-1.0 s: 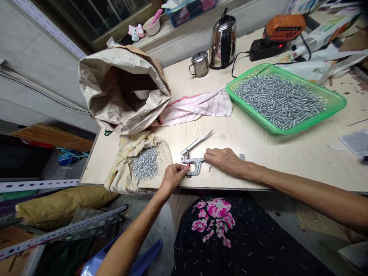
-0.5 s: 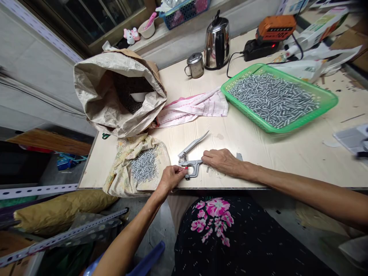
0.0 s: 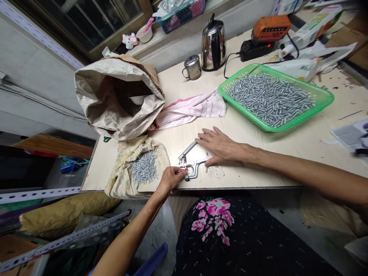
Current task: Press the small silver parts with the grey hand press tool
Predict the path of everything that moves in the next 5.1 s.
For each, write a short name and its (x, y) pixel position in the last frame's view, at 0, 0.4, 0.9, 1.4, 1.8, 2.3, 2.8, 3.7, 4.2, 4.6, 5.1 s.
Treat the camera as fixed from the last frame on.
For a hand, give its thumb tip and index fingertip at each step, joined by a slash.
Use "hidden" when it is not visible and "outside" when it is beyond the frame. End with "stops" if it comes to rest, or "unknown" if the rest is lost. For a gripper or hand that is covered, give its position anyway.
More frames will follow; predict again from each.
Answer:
grey hand press tool: (193, 162) (195, 159) (200, 155) (202, 156) (190, 164) (192, 165) (197, 162) (187, 152) (192, 157) stops
left hand: (188, 171)/(186, 177) (194, 165)/(191, 156) (202, 160)/(201, 151) (202, 160)/(201, 153) (176, 168)/(177, 173) (188, 173)/(187, 178) (192, 174)/(188, 179) (158, 164)/(160, 165) (178, 167)/(178, 165) (189, 165)/(186, 168) (189, 168)/(185, 175)
right hand: (204, 165)/(196, 142) (204, 161)/(202, 149) (207, 157)/(207, 151) (207, 158)/(207, 153) (200, 164)/(202, 162) (201, 165)/(204, 166) (210, 163)/(210, 163) (198, 152)/(200, 152) (202, 155)/(205, 157) stops

